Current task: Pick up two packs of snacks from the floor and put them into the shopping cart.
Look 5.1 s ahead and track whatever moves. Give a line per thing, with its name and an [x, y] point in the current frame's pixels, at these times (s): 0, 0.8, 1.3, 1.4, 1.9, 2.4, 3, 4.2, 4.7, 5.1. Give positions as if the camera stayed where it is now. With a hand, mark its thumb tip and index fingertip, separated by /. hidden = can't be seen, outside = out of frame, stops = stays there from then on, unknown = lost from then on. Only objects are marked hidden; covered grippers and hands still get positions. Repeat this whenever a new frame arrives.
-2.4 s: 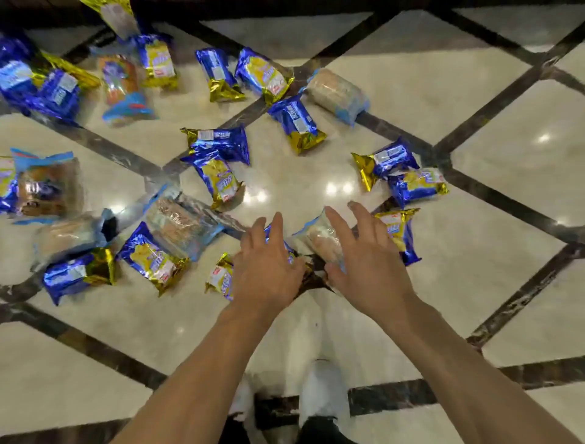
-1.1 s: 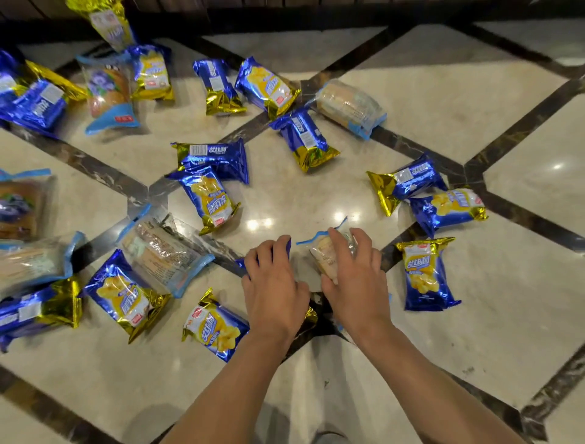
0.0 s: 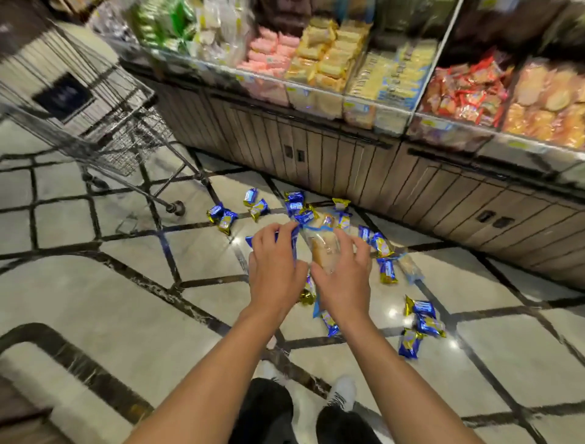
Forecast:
blue and gold snack pack: [282, 261] [38, 221] outside outside outside outside [43, 70] [126, 138] [117, 128] [117, 128]
clear bread pack with light blue ends: [325, 256] [95, 203] [4, 135] outside outside [15, 68] [70, 82] [141, 149] stops
left hand: [297, 262]/[293, 224] [51, 213]/[32, 184] outside outside outside outside [50, 70]/[55, 58] [129, 138]/[134, 131] [104, 113]/[112, 100] [55, 39]/[63, 24]
right hand: [313, 262]/[336, 228] [73, 208]/[86, 173] outside outside outside outside/[10, 46] [53, 70]/[70, 60] [129, 139]/[143, 133] [106, 111]/[122, 101] [58, 47]/[73, 31]

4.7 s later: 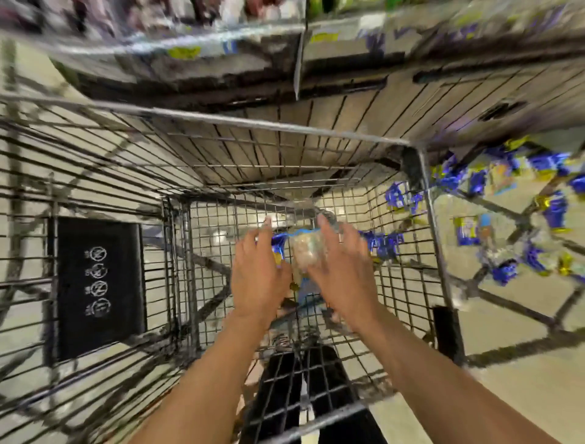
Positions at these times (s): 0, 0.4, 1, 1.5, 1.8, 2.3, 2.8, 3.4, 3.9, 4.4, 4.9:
left hand: [284, 263]/[266, 220] [398, 208]/[374, 87] unknown
right hand: [307, 260]/[325, 213] [428, 238]/[496, 106] unknown

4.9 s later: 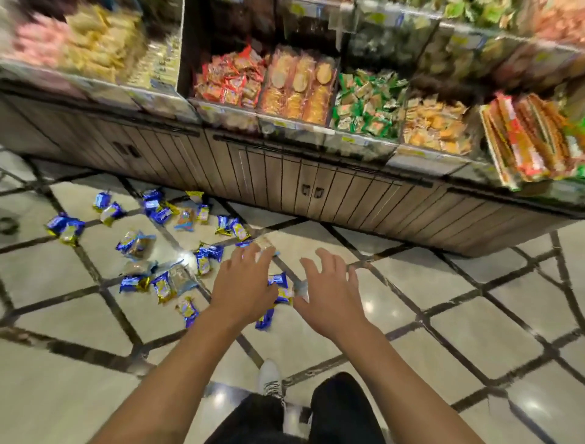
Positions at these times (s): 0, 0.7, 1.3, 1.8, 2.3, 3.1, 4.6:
blue and gold snack pack: [265, 320] [265, 320] [265, 320] [265, 320] [261, 304] [200, 304] outside
blue and gold snack pack: [283, 295] [283, 295] [283, 295] [283, 295] [272, 294] [232, 271] outside
left hand: [274, 283]/[270, 246] [279, 280]/[260, 259] [273, 303]/[262, 287] [274, 311]/[265, 298] [265, 305]/[257, 296] [212, 305]/[183, 293] outside
right hand: [295, 292]/[302, 256] [296, 278]/[286, 251] [281, 296]/[271, 281] [279, 305]/[268, 293] [273, 298]/[265, 289] [236, 284]/[217, 259] outside

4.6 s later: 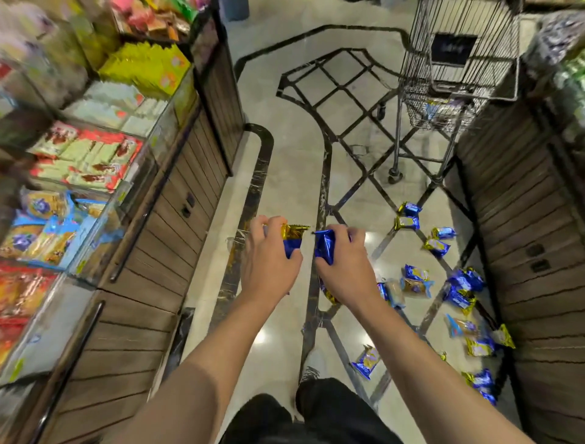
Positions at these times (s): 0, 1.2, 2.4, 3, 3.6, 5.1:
blue and gold snack pack: [287, 240] [346, 20] outside [478, 3] [452, 69] hidden
blue and gold snack pack: [327, 254] [366, 43] [457, 13] [476, 23] [451, 82] [479, 30]
left hand: [298, 248]/[285, 219] [349, 35]/[347, 17] outside [474, 11]/[483, 3] [451, 72]/[456, 69] [469, 30]/[492, 23]
right hand: [318, 257]/[329, 227] [361, 39]/[372, 26] [453, 9]/[469, 6] [475, 18]/[490, 19] [451, 77]/[460, 81] [476, 32]/[501, 28]

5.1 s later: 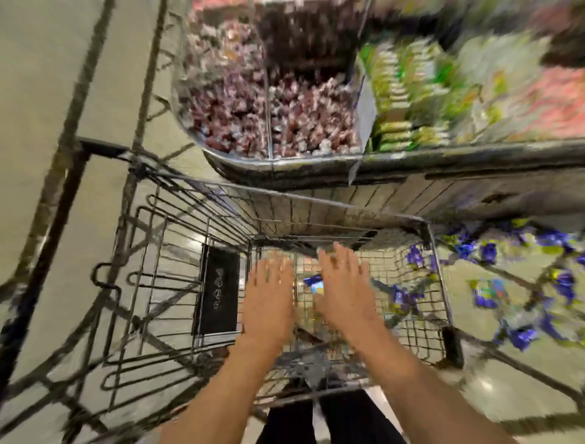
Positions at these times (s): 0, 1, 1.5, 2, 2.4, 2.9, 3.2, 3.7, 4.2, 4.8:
left hand: [290, 299]/[286, 255] outside outside outside outside outside outside outside outside outside
right hand: [311, 289]/[322, 243] outside outside outside outside outside outside outside outside outside

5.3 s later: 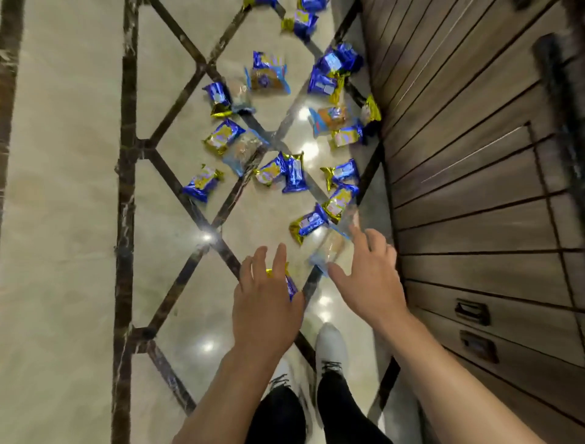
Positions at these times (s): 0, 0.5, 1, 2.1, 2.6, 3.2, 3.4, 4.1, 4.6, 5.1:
blue and gold snack pack: [285, 284] [282, 279] [278, 274] [211, 254] hidden hidden hidden hidden hidden outside
clear bread pack with light blue ends: [329, 249] [329, 249] [324, 246] [360, 260] hidden hidden hidden hidden outside outside
left hand: [301, 286]/[279, 238] [298, 271]/[283, 248] [294, 280]/[288, 259] [266, 290]/[287, 199] unknown
right hand: [330, 259]/[353, 222] [314, 248]/[327, 229] [315, 249]/[331, 225] [347, 302]/[345, 169] unknown

